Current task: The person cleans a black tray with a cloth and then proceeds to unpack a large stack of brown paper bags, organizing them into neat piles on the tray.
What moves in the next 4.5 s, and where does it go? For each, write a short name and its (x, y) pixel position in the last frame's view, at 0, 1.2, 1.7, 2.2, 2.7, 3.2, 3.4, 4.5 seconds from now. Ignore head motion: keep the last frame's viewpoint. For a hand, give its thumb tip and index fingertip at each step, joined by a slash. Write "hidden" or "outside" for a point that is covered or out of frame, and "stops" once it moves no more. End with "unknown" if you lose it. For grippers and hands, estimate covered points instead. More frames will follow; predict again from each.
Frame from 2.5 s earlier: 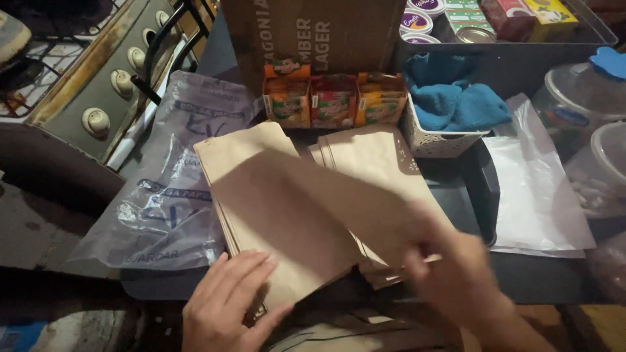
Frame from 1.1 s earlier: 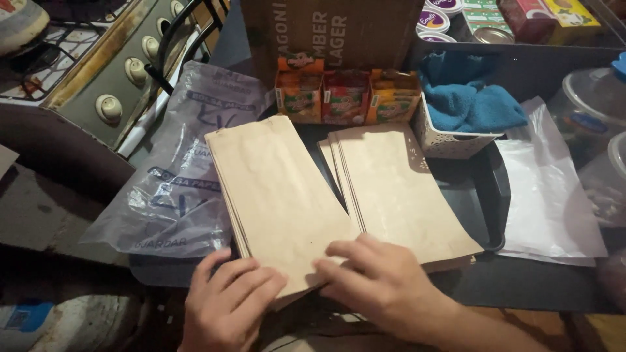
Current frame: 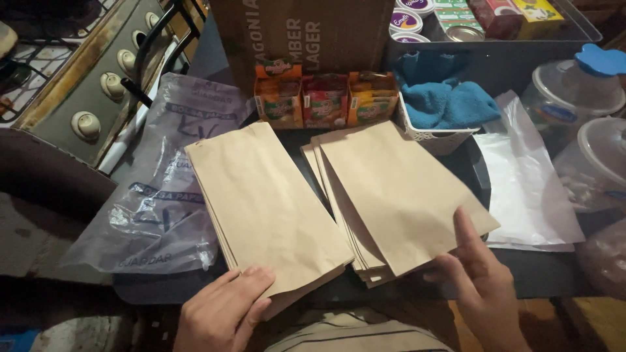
brown paper bag: (268, 205) (392, 193) (404, 197) (378, 192) (378, 192) (378, 192) (378, 192) hidden
brown paper bag: hidden (270, 205) (270, 205) (266, 201) (260, 207) (254, 206) (251, 206) (363, 164)
left hand: (267, 298)/(272, 278) (298, 309)/(296, 268) (282, 307)/(283, 267) (271, 288)/(273, 265) (248, 268)/(268, 259) (264, 274)/(268, 259) (259, 272)/(269, 260) (261, 265)/(265, 248)
right hand: (441, 258)/(462, 212) (453, 237)/(480, 203) (451, 258)/(447, 228) (373, 273)/(381, 265) (307, 264)/(307, 256) (303, 272)/(306, 266) (302, 272)/(306, 265) (419, 249)/(408, 219)

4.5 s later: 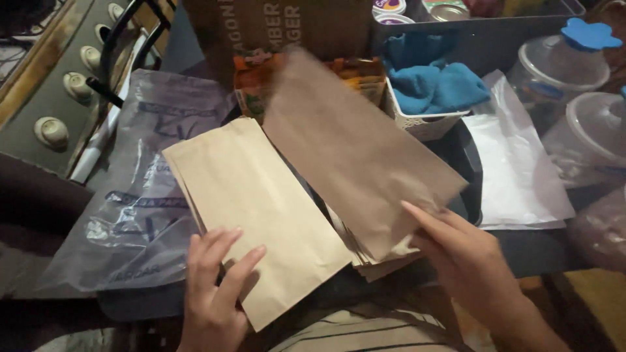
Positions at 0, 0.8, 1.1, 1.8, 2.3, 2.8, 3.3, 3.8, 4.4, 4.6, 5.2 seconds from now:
brown paper bag: (354, 156) (368, 187) (368, 187) (368, 187) (368, 187) (368, 187) (368, 187) hidden hidden hidden hidden
brown paper bag: (259, 217) (258, 205) (251, 201) (240, 201) (306, 200) (451, 142) (431, 161) (383, 187) (382, 187) (382, 185) (376, 183)
brown paper bag: hidden hidden hidden hidden (268, 218) (268, 218) (268, 218) (268, 218) (261, 214) (255, 211) (259, 215)
left hand: (254, 270)/(257, 252) (246, 273)/(276, 257) (259, 278)/(277, 256) (274, 274)/(274, 255) (240, 277)/(253, 237) (243, 263)/(275, 254) (244, 264)/(275, 254) (249, 265)/(275, 254) (267, 297)/(260, 250) (246, 259)/(261, 251) (278, 302)/(262, 254)
right hand: (416, 240)/(403, 210) (341, 281)/(340, 260) (312, 274)/(310, 264) (280, 276)/(282, 269) (397, 236)/(375, 218) (488, 219)/(497, 229) (472, 200)/(475, 164) (419, 187)/(403, 184) (361, 209)/(346, 201) (314, 171)/(296, 172) (431, 158)/(418, 146)

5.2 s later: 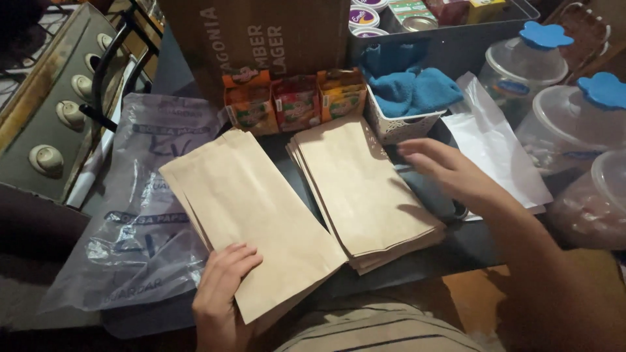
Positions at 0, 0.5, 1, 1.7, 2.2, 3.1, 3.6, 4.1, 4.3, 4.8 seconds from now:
brown paper bag: (254, 220) (256, 217) (257, 216) (257, 213) (256, 217) (369, 191) (352, 189) (369, 181) (369, 181) hidden
brown paper bag: hidden hidden hidden hidden hidden (248, 213) (246, 212) (252, 202) (319, 195) (367, 192)
left hand: (278, 302)/(260, 260) (275, 299)/(260, 259) (272, 300)/(259, 261) (276, 301)/(259, 258) (257, 271)/(268, 251) (288, 305)/(279, 265) (267, 310)/(280, 260) (290, 261)/(290, 260) (304, 252)/(286, 223) (284, 310)/(277, 266)
right hand: (412, 158)/(400, 148) (417, 224)/(402, 171) (369, 276)/(335, 239) (417, 263)/(397, 207) (368, 287)/(370, 247) (420, 237)/(415, 216) (402, 242)/(403, 217) (321, 281)/(309, 266) (364, 256)/(368, 232) (430, 240)/(431, 233)

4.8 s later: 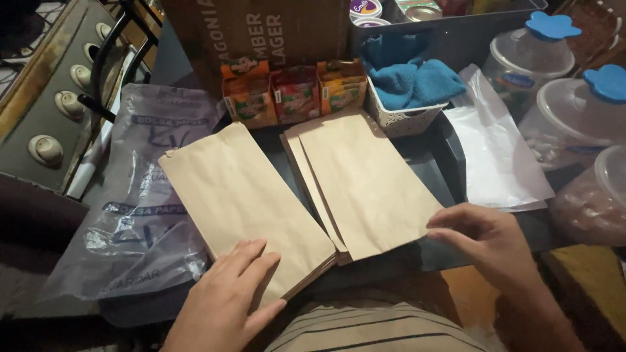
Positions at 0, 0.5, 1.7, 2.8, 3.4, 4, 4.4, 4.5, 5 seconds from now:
brown paper bag: (247, 207) (243, 205) (375, 182) (367, 173) hidden hidden hidden hidden hidden
brown paper bag: hidden hidden (247, 204) (243, 184) (367, 177) (353, 180) (358, 178) (354, 173) (359, 177)
left hand: (283, 301)/(276, 258) (261, 294)/(270, 258) (272, 303)/(269, 265) (254, 273)/(244, 249) (265, 304)/(264, 267) (256, 294)/(258, 266) (235, 298)/(256, 267) (223, 303)/(256, 267) (235, 296)/(258, 263)
right hand: (430, 234)/(432, 227) (419, 227)/(420, 214) (421, 243)/(410, 206) (326, 242)/(311, 222) (412, 234)/(409, 227) (386, 231)/(394, 245) (399, 236)/(406, 247) (391, 221)/(399, 242) (300, 261)/(297, 257)

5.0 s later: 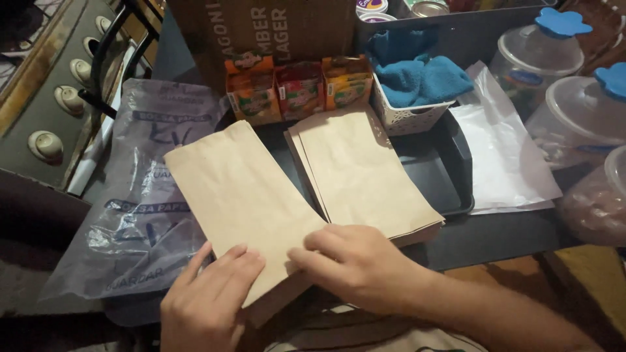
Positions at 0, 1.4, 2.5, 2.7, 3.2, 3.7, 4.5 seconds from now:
brown paper bag: (249, 203) (373, 178) (376, 178) (376, 178) (376, 178) hidden hidden
brown paper bag: hidden (251, 202) (250, 199) (323, 151) (344, 201) (372, 176) (369, 174)
brown paper bag: hidden hidden hidden (254, 210) (254, 210) (254, 210) (240, 191)
left hand: (239, 296)/(262, 263) (265, 298)/(267, 263) (275, 306)/(248, 255) (273, 311)/(256, 258) (262, 307)/(268, 264) (260, 302)/(264, 264) (255, 293)/(209, 244)
right hand: (305, 261)/(302, 258) (385, 253)/(384, 244) (328, 279)/(307, 249) (416, 229)/(387, 189) (407, 229)/(410, 234) (377, 211)/(370, 221) (319, 243)/(304, 235)

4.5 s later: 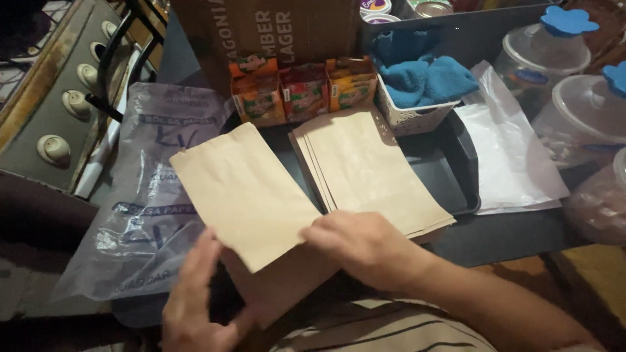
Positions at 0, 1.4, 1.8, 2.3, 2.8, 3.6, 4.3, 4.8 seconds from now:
brown paper bag: (247, 194) (379, 172) (376, 179) (376, 179) (376, 179) hidden hidden hidden
brown paper bag: hidden (259, 211) (259, 211) (257, 211) (258, 208) (390, 182) (376, 180) (376, 180)
left hand: (262, 295)/(216, 247) (273, 314)/(263, 264) (272, 312)/(264, 264) (274, 312)/(264, 263) (242, 293)/(242, 256) (276, 312)/(269, 276) (262, 296)/(267, 273) (263, 295)/(267, 271)
right hand: (326, 246)/(310, 237) (386, 227)/(393, 235) (343, 275)/(345, 267) (317, 298)/(311, 283) (301, 266)/(289, 254) (409, 245)/(405, 223) (325, 275)/(325, 273) (312, 293)/(317, 280)

